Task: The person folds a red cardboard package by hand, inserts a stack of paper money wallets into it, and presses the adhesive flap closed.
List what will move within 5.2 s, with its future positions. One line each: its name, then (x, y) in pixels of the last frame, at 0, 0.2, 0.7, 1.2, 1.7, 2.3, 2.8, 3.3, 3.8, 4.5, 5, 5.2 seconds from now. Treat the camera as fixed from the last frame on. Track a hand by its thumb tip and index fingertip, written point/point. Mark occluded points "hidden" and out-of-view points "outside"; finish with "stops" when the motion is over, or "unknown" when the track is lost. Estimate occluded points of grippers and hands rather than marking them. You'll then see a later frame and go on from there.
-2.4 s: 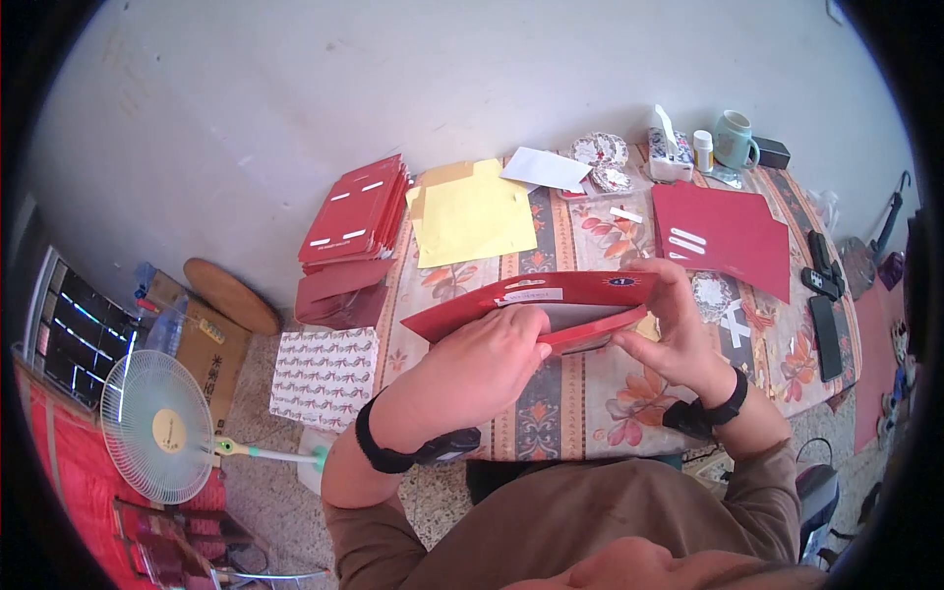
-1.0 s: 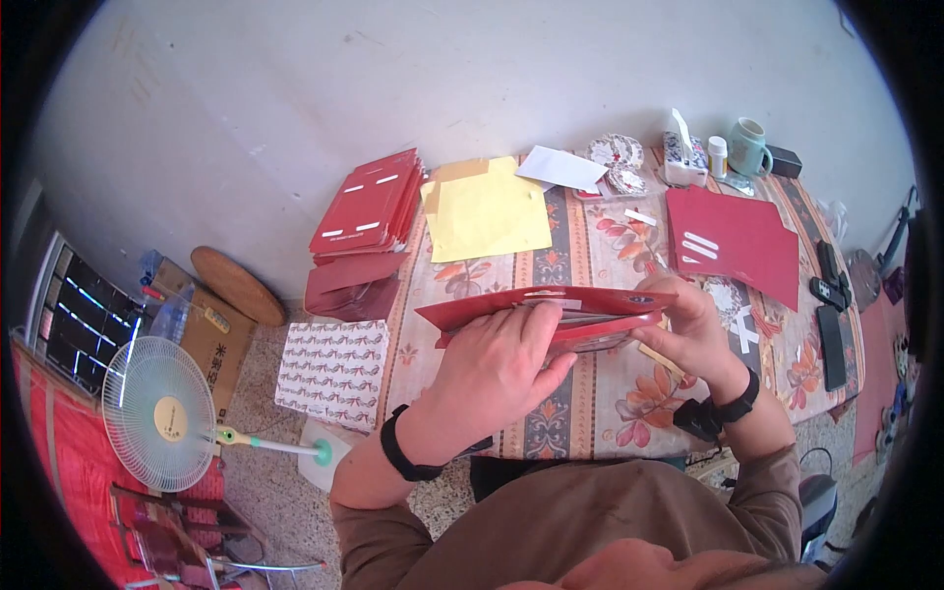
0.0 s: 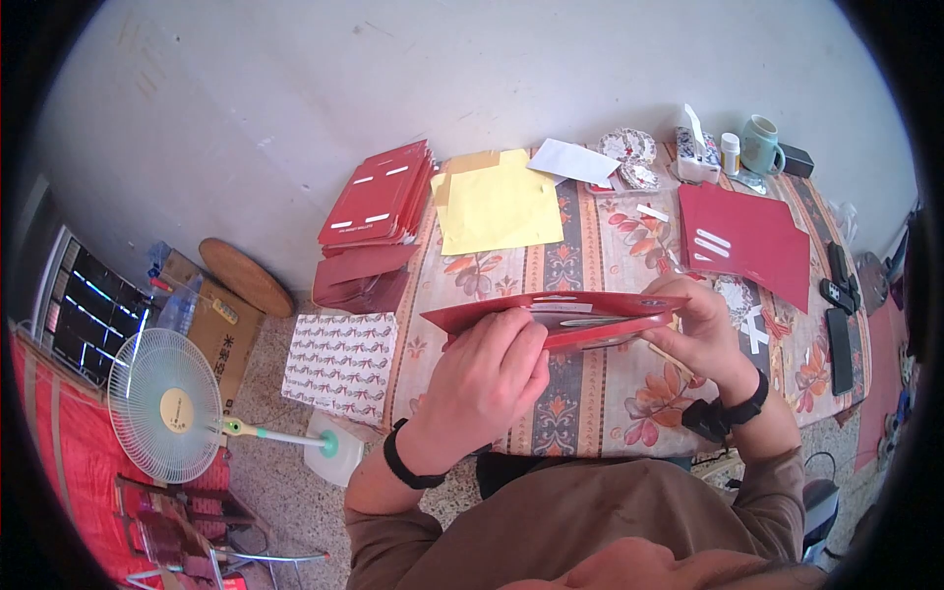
red cardboard money wallet package: (568, 319) (567, 321) (558, 322) (550, 321) (550, 325) (555, 323) (558, 310) (562, 298) (572, 291) (569, 312) stops
left hand: (537, 356)/(541, 330) (533, 357)/(536, 330) (516, 352)/(511, 343) (456, 350)/(436, 333) (447, 331)/(446, 315) (482, 324)/(473, 305) (498, 298)/(480, 270) (510, 325)/(494, 303) (556, 301)/(547, 275) (547, 336)/(543, 303) (538, 335)/(532, 305) (538, 335)/(534, 303)
right hand: (643, 336)/(647, 316) (642, 338)/(646, 318) (641, 341)/(646, 320) (642, 336)/(650, 309) (644, 338)/(652, 310) (642, 339)/(647, 315) (621, 302)/(617, 287) (617, 276)/(609, 258) (617, 276)/(607, 259) (621, 302)/(609, 294) stops

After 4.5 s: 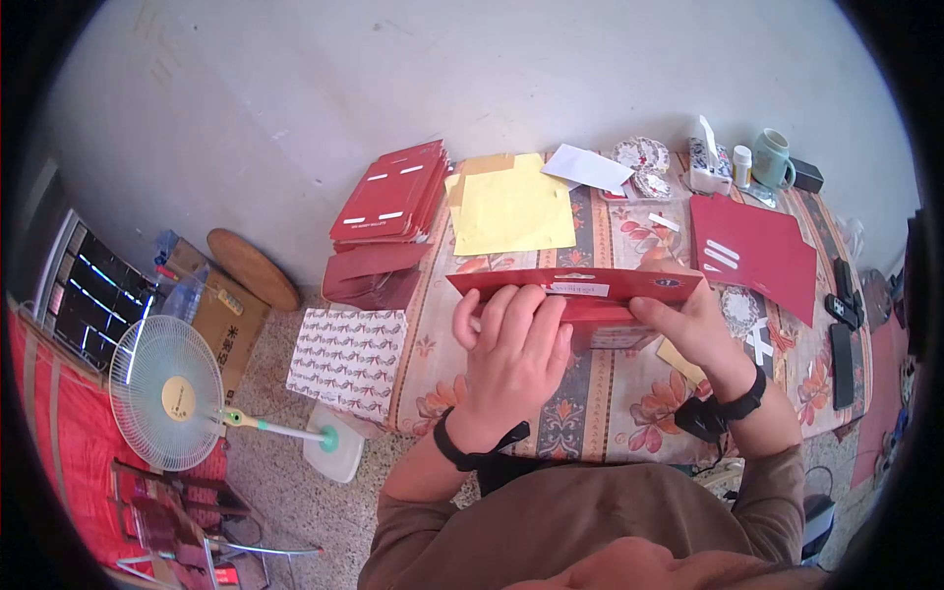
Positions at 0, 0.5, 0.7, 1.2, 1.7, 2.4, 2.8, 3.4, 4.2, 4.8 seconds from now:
red cardboard money wallet package: (583, 308) (579, 304) (578, 305) (575, 307) (573, 308) (567, 322) (552, 336) (539, 337) (539, 341) (538, 345)
left hand: (560, 332)/(558, 299) (551, 331)/(547, 300) (551, 330)/(548, 299) (548, 332)/(548, 301) (548, 330)/(546, 306) (543, 342)/(556, 329) (547, 356)/(552, 340) (559, 372)/(559, 357) (571, 387)/(570, 367) (566, 388)/(560, 373)
right hand: (634, 301)/(622, 293) (633, 303)/(624, 294) (632, 305)/(624, 295) (633, 308)/(627, 302) (632, 317)/(633, 313) (618, 356)/(619, 334) (613, 381)/(593, 345) (617, 394)/(592, 345) (616, 402)/(591, 356) (619, 406)/(594, 361)

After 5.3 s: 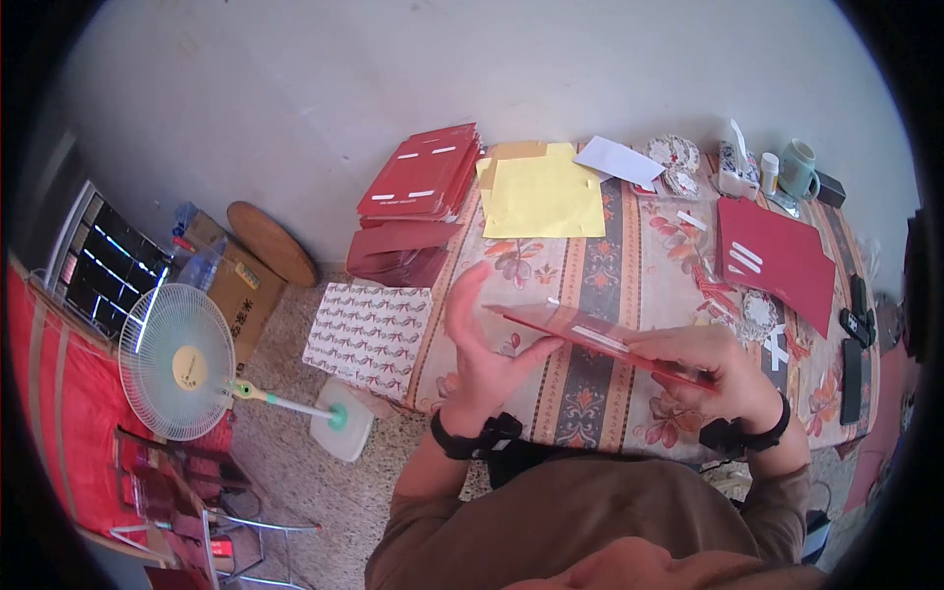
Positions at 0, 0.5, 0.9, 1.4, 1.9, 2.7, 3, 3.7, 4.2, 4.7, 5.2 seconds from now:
red cardboard money wallet package: (593, 336) (617, 315) (604, 292) (606, 291) (604, 293) (600, 300) (601, 290) (598, 364) stops
left hand: (554, 328)/(479, 277) (567, 333)/(564, 311) (554, 281)/(528, 254) (526, 277)/(530, 244) (519, 277)/(523, 246) (519, 271)/(529, 250) (520, 245)/(529, 229) (576, 312)/(573, 298) (582, 325)/(580, 318) stops
right hand: (671, 393)/(640, 350) (681, 323)/(672, 293) (666, 283)/(668, 251) (673, 282)/(660, 261) (675, 275)/(663, 256) (675, 277)/(665, 262) (671, 298)/(667, 273) (637, 308)/(646, 273) (660, 315)/(658, 288) (639, 402)/(634, 369) (634, 408)/(628, 375)

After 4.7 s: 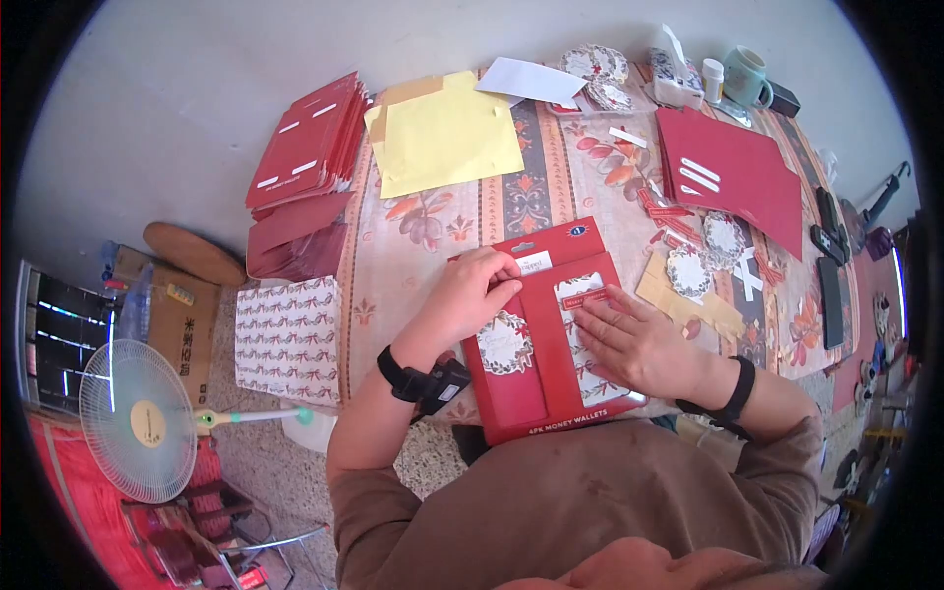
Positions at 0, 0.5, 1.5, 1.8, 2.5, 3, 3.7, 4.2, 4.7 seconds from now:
red cardboard money wallet package: (549, 333) (546, 334) (544, 335) (543, 334) (545, 343) (549, 327) (487, 279) (502, 279) (499, 275)
left hand: (515, 286)/(511, 277) (515, 286)/(510, 278) (514, 284)/(509, 276) (498, 285)/(491, 280) (488, 306)/(484, 297) (464, 428)/(466, 446) (416, 251)/(383, 214) (508, 301)/(494, 251) (524, 321)/(519, 271)
right hand: (599, 366)/(586, 330) (594, 372)/(581, 336) (564, 342)/(554, 267) unknown

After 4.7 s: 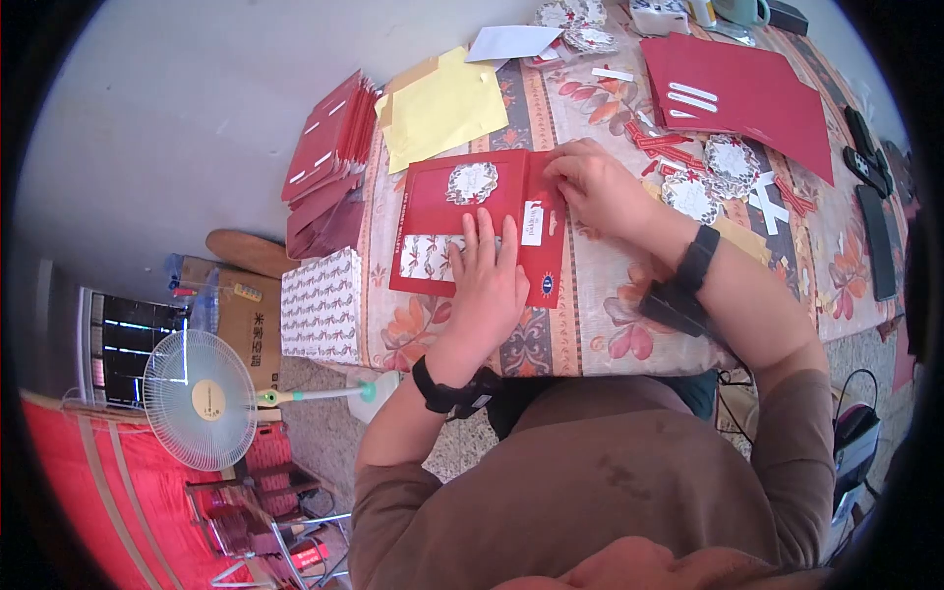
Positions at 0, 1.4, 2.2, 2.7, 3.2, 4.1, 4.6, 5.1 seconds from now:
red cardboard money wallet package: (479, 224) (475, 234) (472, 232) (465, 235) (464, 236) (474, 233) (476, 265) (459, 305)
left hand: (514, 270)/(502, 219) (497, 291)/(488, 234) (497, 325)/(489, 268) (484, 332)/(474, 273) (489, 344)/(481, 283) (494, 325)/(486, 264) (500, 391)/(476, 326) (434, 377)/(435, 364)
right hand: (565, 185)/(552, 178) (577, 213)/(548, 179) (572, 190)/(544, 157) (561, 229)/(529, 180) (547, 270)/(513, 201) (571, 196)/(565, 149) (580, 233)/(541, 206) (586, 269)/(540, 252)

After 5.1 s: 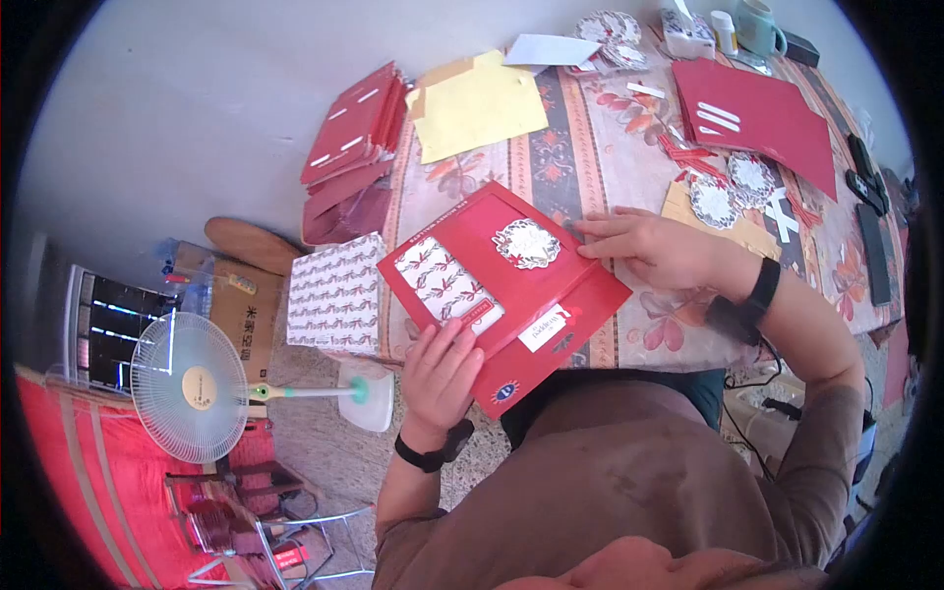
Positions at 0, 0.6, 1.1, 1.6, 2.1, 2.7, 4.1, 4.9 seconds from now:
red cardboard money wallet package: (506, 291) (518, 295) (528, 305) (518, 296) (520, 290) (522, 291) (531, 220) (526, 193)
left hand: (476, 364)/(480, 349) (469, 353)/(435, 342) (474, 355)/(467, 337) (476, 343)/(442, 306) (487, 341)/(437, 298) (492, 347)/(440, 302) (444, 242)/(421, 201) (459, 222)/(447, 201)
right hand: (626, 263)/(585, 244) (620, 261)/(600, 230) (625, 269)/(608, 246) (608, 263)/(590, 220) (614, 254)/(605, 211) (617, 252)/(608, 214) (615, 210)/(576, 174) (612, 178)/(594, 140)

